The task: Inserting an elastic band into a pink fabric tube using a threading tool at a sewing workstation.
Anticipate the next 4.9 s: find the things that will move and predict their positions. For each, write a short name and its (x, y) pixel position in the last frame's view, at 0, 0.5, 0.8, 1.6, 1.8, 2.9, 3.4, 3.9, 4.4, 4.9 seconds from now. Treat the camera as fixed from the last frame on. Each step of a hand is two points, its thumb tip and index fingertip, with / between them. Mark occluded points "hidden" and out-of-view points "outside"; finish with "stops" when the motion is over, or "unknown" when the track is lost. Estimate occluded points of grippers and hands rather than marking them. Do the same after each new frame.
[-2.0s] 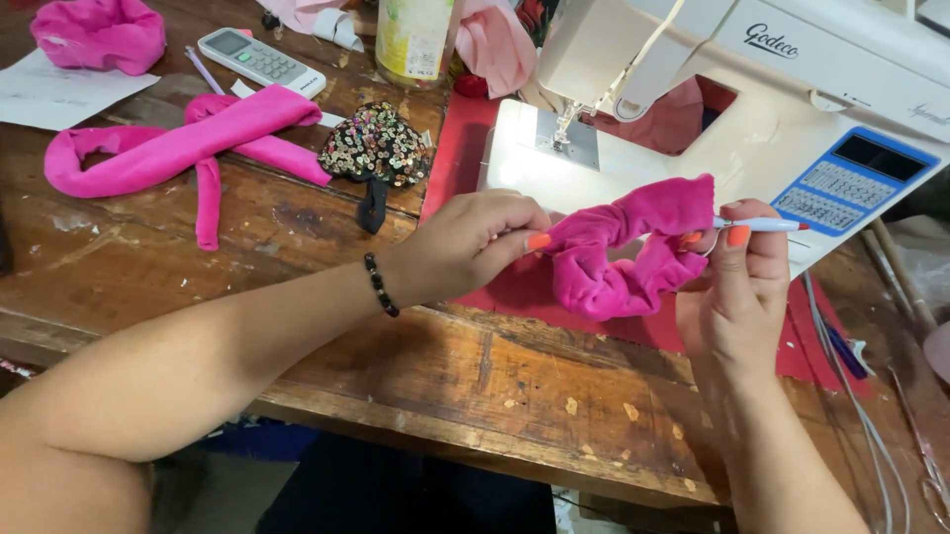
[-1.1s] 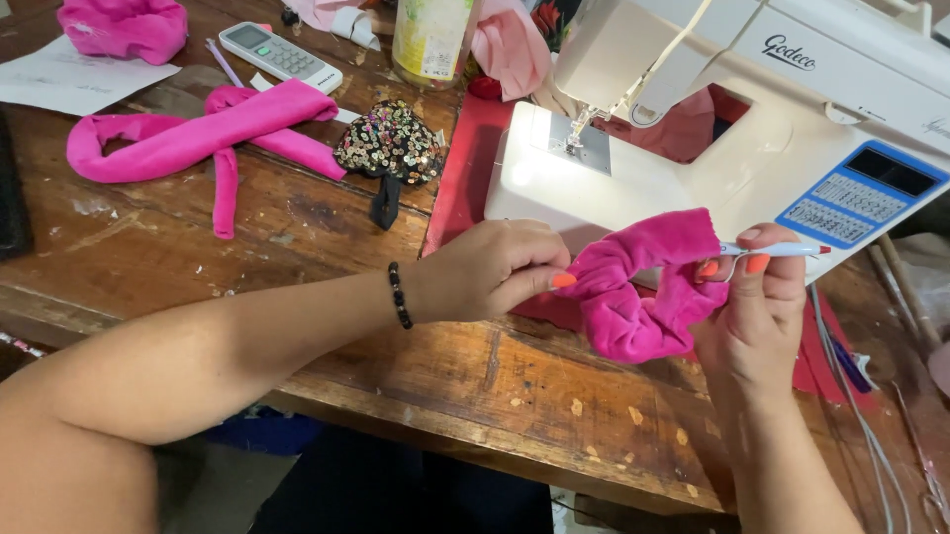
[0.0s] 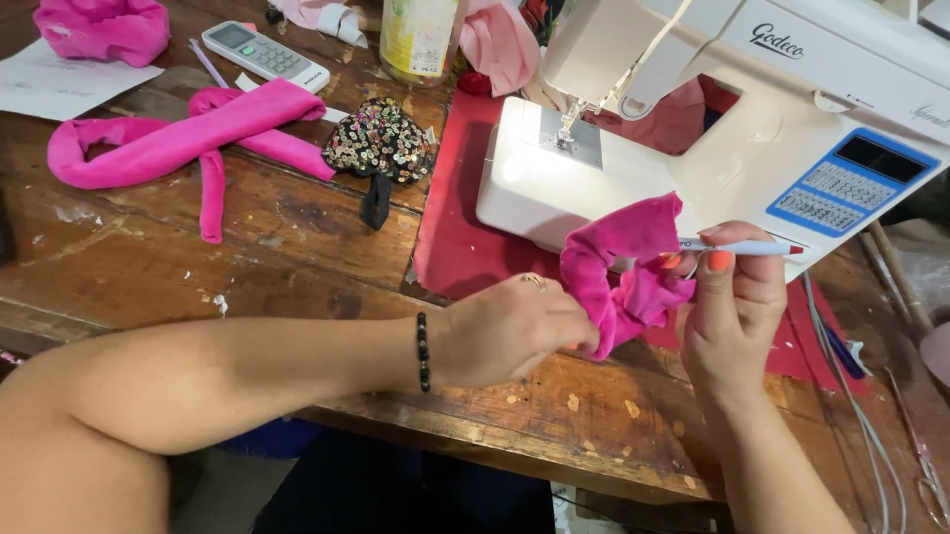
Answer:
gathered pink fabric tube: (620, 274) (621, 281) (648, 300) (659, 315) (632, 306) (592, 330) (602, 310) (573, 310) (568, 325) (541, 304)
white and red pen: (701, 245) (708, 255) (759, 242) (755, 249) (731, 265) (661, 295) (675, 267) (635, 256) (627, 329) (598, 298)
white elastic band: (689, 271) (702, 271) (754, 263) (764, 272) (719, 285) hidden (575, 225) (539, 216) (570, 245) (562, 230)
left hand: (572, 344)/(600, 344) (562, 251)/(519, 278) (571, 305)/(530, 317) (588, 317)/(543, 329) (571, 268)/(541, 283) (593, 293)/(601, 295) (584, 296)/(589, 300) (567, 239)/(577, 257) (584, 270)/(582, 294) (582, 277)/(582, 280)
right hand: (721, 247)/(715, 240) (726, 258)/(732, 254) (777, 249)/(775, 242) (795, 253)/(793, 253) (749, 277)/(752, 270) (665, 294)/(655, 315) (688, 279)/(697, 276) (637, 267)/(651, 227) (611, 270)/(612, 255) (616, 284)/(604, 263)

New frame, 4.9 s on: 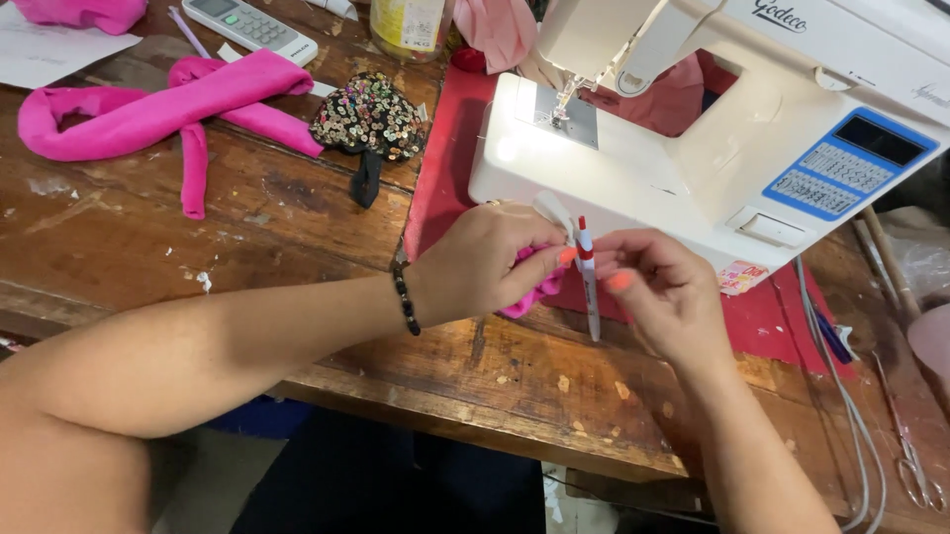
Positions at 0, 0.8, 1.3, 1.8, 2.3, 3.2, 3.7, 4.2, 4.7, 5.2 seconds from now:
gathered pink fabric tube: (531, 285) (528, 260) (534, 314) (525, 311) (525, 309) (516, 327) (520, 321) (509, 303) (516, 298) (533, 304)
white and red pen: (588, 277) (682, 225) (601, 281) (601, 281) (601, 281) (601, 281) (601, 281) hidden hidden hidden
white elastic band: (554, 209) (581, 297) (571, 258) (574, 281) (563, 262) (555, 265) (558, 263) (558, 262) (571, 244) (565, 229)
left hand: (573, 257)/(573, 261) (557, 304)/(565, 311) (565, 281)/(535, 307) (562, 286)/(548, 300) (555, 274)/(549, 291) (546, 278)/(532, 286) (548, 279)/(535, 292) (539, 273)/(531, 289) (545, 268)/(556, 252) (553, 253)/(569, 243)
right hand: (608, 264)/(596, 244) (663, 227)/(664, 224) (605, 265)/(596, 239) (599, 276)/(600, 286) (577, 273)/(573, 265) (574, 279)/(574, 273) (574, 274)/(573, 270) (570, 270)/(566, 266) (549, 278)/(558, 271) (550, 270)/(569, 259)

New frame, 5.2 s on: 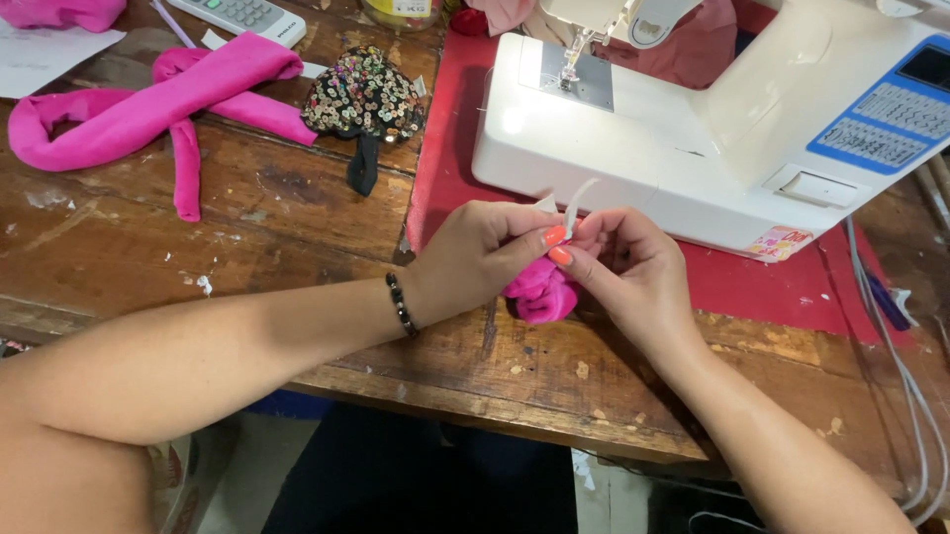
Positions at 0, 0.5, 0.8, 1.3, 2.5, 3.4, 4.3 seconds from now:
gathered pink fabric tube: (542, 291) (547, 282) (528, 270) (558, 269) (555, 270) (541, 293) (553, 289)
white elastic band: (573, 208) (607, 237) (575, 255) (572, 207) (578, 212) (543, 222) (593, 271)
left hand: (560, 236)/(578, 222) (559, 225)/(584, 203) (534, 173)/(544, 121) (564, 234)/(582, 220) (556, 230)/(562, 221) (524, 264)/(515, 270) (561, 266)/(561, 254)
right hand: (559, 253)/(580, 239) (563, 257)/(578, 246) (557, 268)/(563, 263) (581, 228)/(582, 226) (578, 237)/(576, 218) (557, 265)/(554, 257) (584, 228)/(579, 230)

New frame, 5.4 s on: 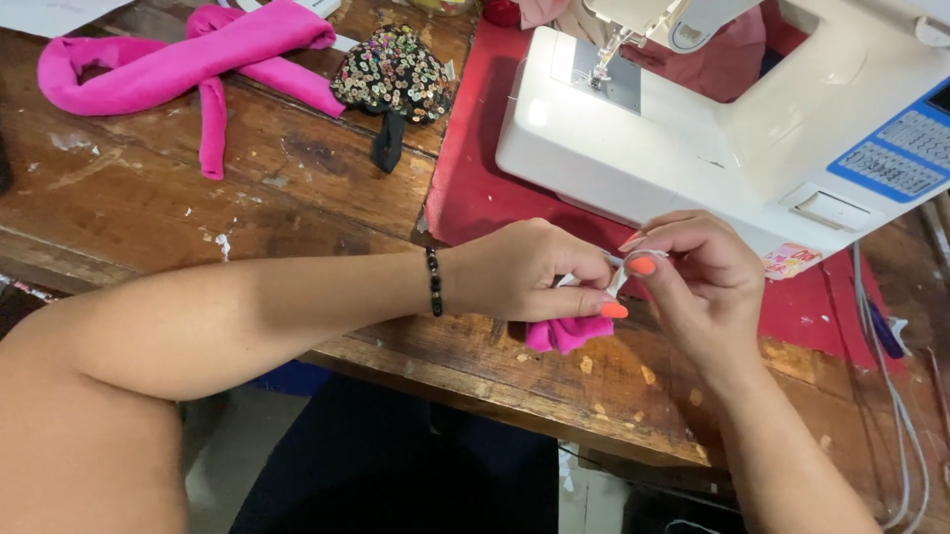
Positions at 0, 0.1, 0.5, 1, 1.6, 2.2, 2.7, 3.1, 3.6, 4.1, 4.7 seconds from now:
gathered pink fabric tube: (567, 331) (571, 318) (614, 314) (594, 289) (584, 298) (571, 307) (574, 305) (576, 305) (570, 288) (582, 303) (558, 273)
white elastic band: (617, 277) (628, 272) (661, 264) (616, 250) (588, 275) (602, 285) (611, 280) (625, 268) (605, 252) (606, 258) (597, 248)
left hand: (614, 294)/(593, 305) (617, 301)/(586, 303) (620, 311)/(625, 287) (592, 237)/(612, 222) (584, 270)/(582, 259) (588, 278)/(600, 242) (602, 277)/(607, 257) (617, 266)/(626, 249) (603, 247)/(601, 244) (607, 281)/(614, 260) (581, 243)/(579, 244)
right hand: (634, 258)/(644, 252) (658, 243)/(655, 248) (703, 237)/(693, 243) (637, 253)/(609, 233) (605, 271)/(598, 263) (611, 278)/(630, 245) (608, 267)/(649, 259) (632, 244)/(646, 248) (614, 263)/(611, 243) (632, 253)/(631, 253) (604, 261)/(608, 242)

